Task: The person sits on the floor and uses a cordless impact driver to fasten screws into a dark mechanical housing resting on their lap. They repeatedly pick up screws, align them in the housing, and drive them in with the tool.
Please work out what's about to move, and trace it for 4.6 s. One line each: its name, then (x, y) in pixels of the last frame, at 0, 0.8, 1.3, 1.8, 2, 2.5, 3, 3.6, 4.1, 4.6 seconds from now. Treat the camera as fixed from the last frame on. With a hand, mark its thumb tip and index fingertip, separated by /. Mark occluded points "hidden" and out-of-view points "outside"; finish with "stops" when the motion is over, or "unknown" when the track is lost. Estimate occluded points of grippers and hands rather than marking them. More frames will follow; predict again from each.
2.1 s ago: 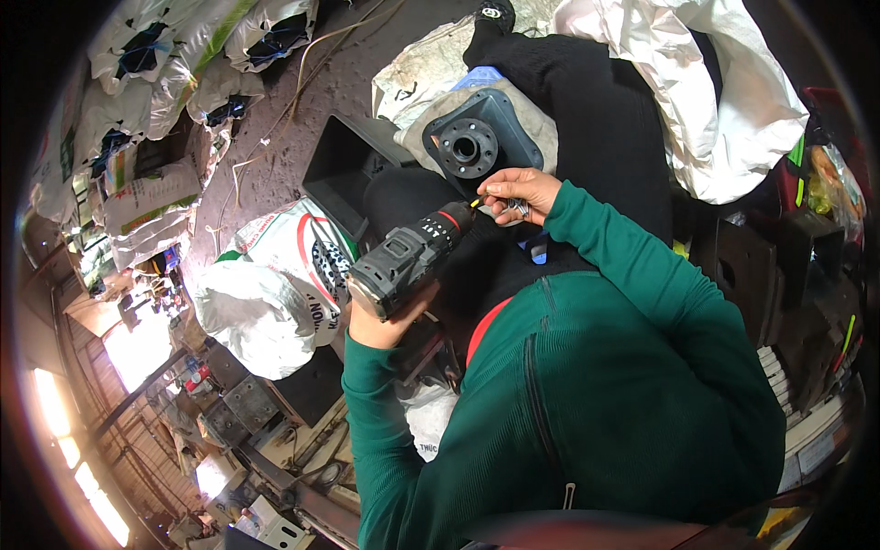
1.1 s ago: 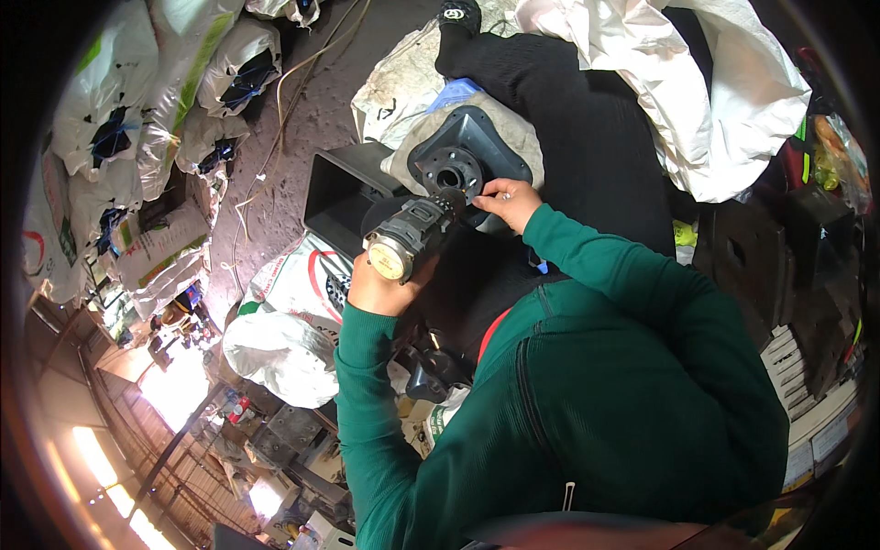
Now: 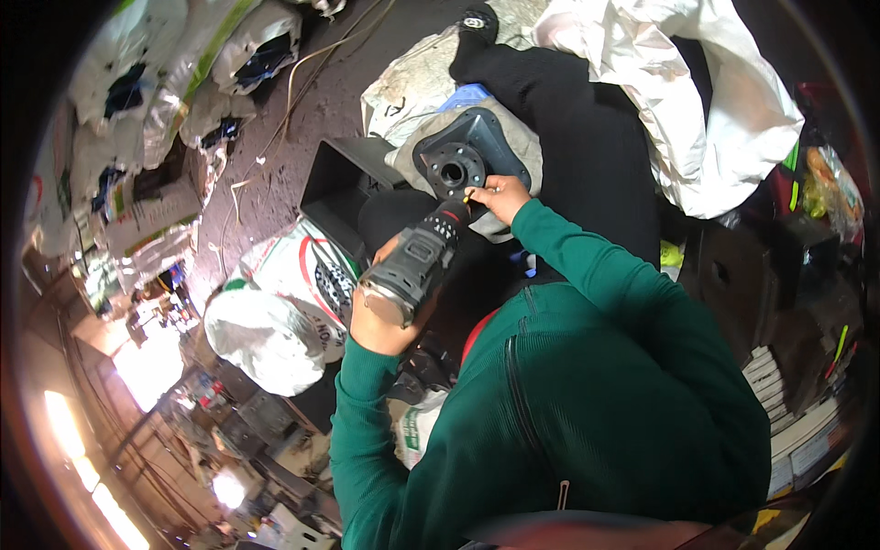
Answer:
grey cordless impact driver: (414, 264) (471, 312) stops
black horn housing with flange: (467, 155) (336, 361) (418, 376) hidden hidden hidden hidden hidden hidden hidden
black square horn housing: hidden hidden hidden hidden (298, 309) (285, 310) (466, 170) stops
round black flange with holes: hidden hidden hidden hidden hidden hidden hidden (736, 76) (446, 168) (448, 182)
left hand: (429, 289)/(427, 252) (342, 373)/(343, 363) (340, 366)/(342, 363) (289, 285)/(287, 286) (286, 308)/(291, 308) (279, 305)/(274, 294) (455, 182)/(444, 178) (405, 244)/(392, 229) (436, 188)/(425, 172) (444, 337)/(435, 297)
right hand: (469, 192)/(475, 197) (430, 211)/(423, 211) (500, 150)/(478, 136) unknown

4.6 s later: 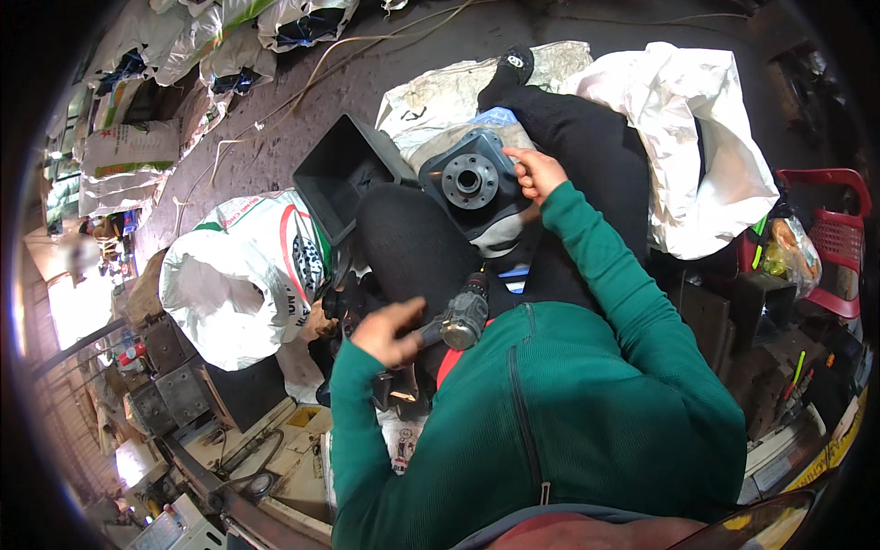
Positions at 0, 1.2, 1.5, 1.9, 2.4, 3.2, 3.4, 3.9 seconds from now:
grey cordless impact driver: (462, 316) (400, 275) (409, 281) (406, 278) (412, 284) (393, 283) (397, 284) (402, 284)
left hand: (424, 331)/(424, 289) (427, 302)/(417, 274) (437, 308)/(426, 279) (432, 308)/(422, 280) (436, 312)/(427, 287) (424, 312)/(412, 290) stops
right hand: (514, 155)/(503, 155) (495, 211)/(474, 216) (501, 195)/(469, 207) (500, 197)/(468, 213) (502, 196)/(467, 208) (490, 224)/(464, 219) (484, 230)/(461, 223) (488, 208)/(470, 209)

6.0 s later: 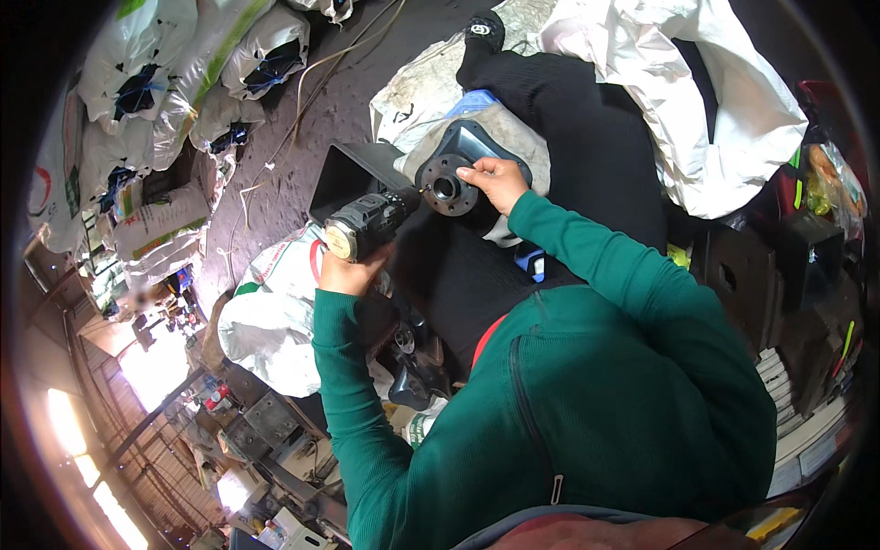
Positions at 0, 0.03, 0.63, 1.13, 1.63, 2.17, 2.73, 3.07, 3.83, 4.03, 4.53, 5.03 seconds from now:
grey cordless impact driver: (366, 224) (367, 223) (372, 213) (385, 211) (387, 218) (342, 228) (419, 283) (409, 284) (417, 291) (420, 293) (411, 281) (398, 246)
handful of silver screws: hidden hidden hidden hidden hidden hidden (509, 199) (503, 210) (507, 234) (507, 235) (514, 238) (510, 176)
left hand: (386, 250)/(373, 225) (387, 250)/(374, 227) (391, 234)/(379, 211) (404, 233)/(390, 210) (415, 239)/(400, 228) (377, 253)/(361, 236) (447, 306)/(431, 283) (438, 310)/(424, 291) (444, 314)/(417, 276) (441, 312)/(422, 274) (432, 300)/(413, 265) (417, 272)/(402, 237)
right hand: (459, 173)/(465, 182) (458, 171)/(465, 181) (462, 172)/(472, 170) (470, 172)/(479, 179) (467, 172)/(481, 170) (475, 163)/(483, 158) (499, 168)/(468, 172) (491, 181)/(464, 188) (484, 205)/(474, 208) (483, 207)/(475, 212) (497, 203)/(484, 209) (482, 169)/(487, 174)

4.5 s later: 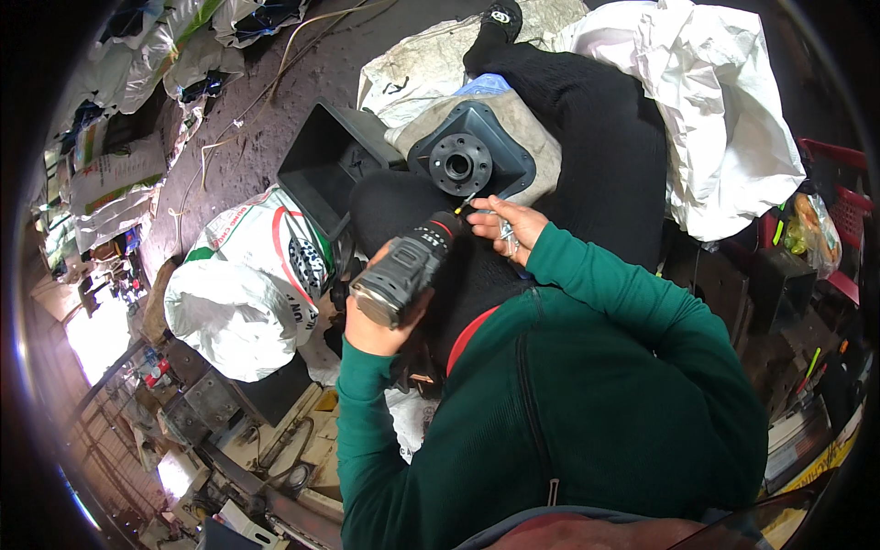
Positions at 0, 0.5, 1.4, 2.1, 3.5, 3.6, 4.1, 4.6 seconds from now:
grey cordless impact driver: (403, 269) (393, 228) (406, 223) (443, 282) (422, 224) (424, 217) (433, 205) (431, 202)
handful of silver screws: (507, 235) (511, 171) (504, 174) (529, 191) (508, 193) (507, 193) (490, 196) (491, 191)
left hand: (424, 293)/(408, 251) (412, 260)/(399, 218) (414, 253)/(410, 215) (467, 311)/(458, 279) (434, 251)/(429, 214) (436, 244)/(429, 206) (432, 238)/(429, 190) (438, 231)/(433, 200)
right hand: (496, 196)/(479, 201) (484, 159)/(486, 165) (477, 165)/(483, 172) (528, 150)/(508, 149) (490, 184)/(487, 188) (481, 182)/(481, 184) (465, 191)/(467, 196) (467, 188)/(471, 193)

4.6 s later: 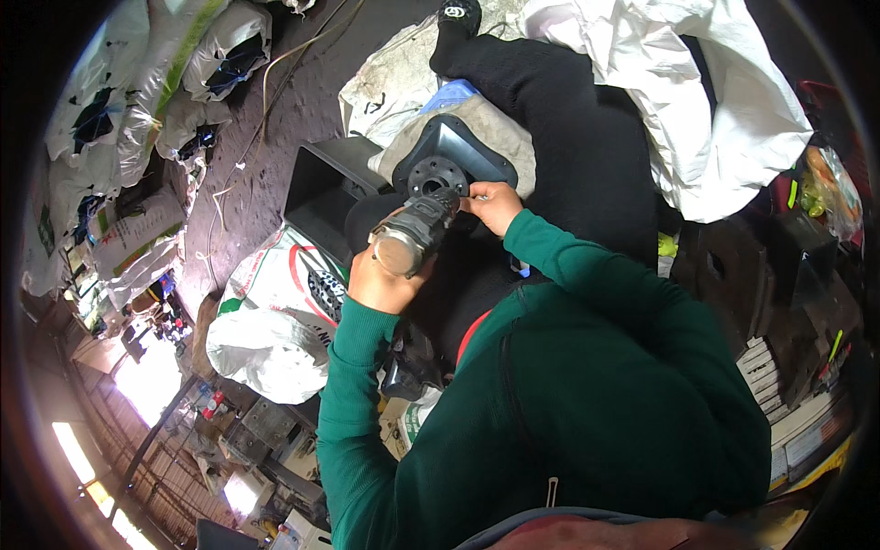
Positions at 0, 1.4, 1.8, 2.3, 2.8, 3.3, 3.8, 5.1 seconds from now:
grey cordless impact driver: (411, 235) (407, 297) (397, 300) (403, 297) (404, 293) (371, 227) (371, 214) (463, 327)
black square horn housing: (452, 164) (452, 169) (452, 169) (452, 169) (452, 169) (453, 164) (454, 162) (342, 307)
round black flange with holes: (437, 184) (437, 188) (437, 188) (437, 188) (437, 188) (439, 185) (439, 189) (372, 287)
handful of silver screws: (480, 198) (498, 240) (499, 232) (495, 228) (492, 222) (486, 180) (480, 186) hidden
left hand: (423, 262)/(413, 233) (434, 327)/(410, 292) (431, 329)/(416, 309) (431, 328)/(416, 306) (425, 311)/(411, 284) (389, 253)/(377, 222) (388, 239)/(380, 208) (401, 354)/(362, 320)
right hand: (455, 202)/(461, 204) (472, 218)/(459, 224) (475, 206)/(470, 216) (473, 198)/(469, 210) (471, 190)/(470, 206) (457, 177)/(462, 178) (449, 187)/(459, 183) (384, 263)/(388, 260)

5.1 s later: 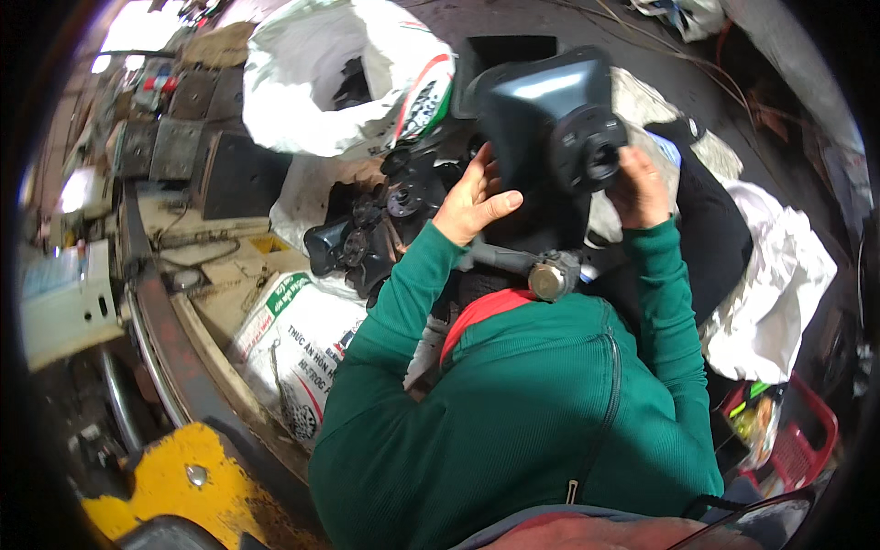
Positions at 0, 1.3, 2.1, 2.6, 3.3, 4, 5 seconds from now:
grey cordless impact driver: (529, 268) (529, 268) (529, 268) (529, 268) (529, 268) (529, 268) (534, 202)
black square horn housing: hidden (353, 94) (500, 45) (613, 174) (628, 182) stops
round black flange with holes: hidden hidden hidden hidden hidden (659, 179) (635, 177)
left hand: (518, 209)/(502, 151) (375, 99)/(364, 94) (422, 61)/(419, 45) (578, 156)/(572, 134) (560, 178)/(570, 158) (502, 243)/(531, 232) (543, 250)/(556, 181)
right hand: (613, 153)/(611, 156) (675, 214)/(660, 211) (746, 292)/(743, 294) (731, 273)/(728, 273) (727, 289)/(726, 294) (671, 179)/(671, 205) (675, 196)/(646, 183)

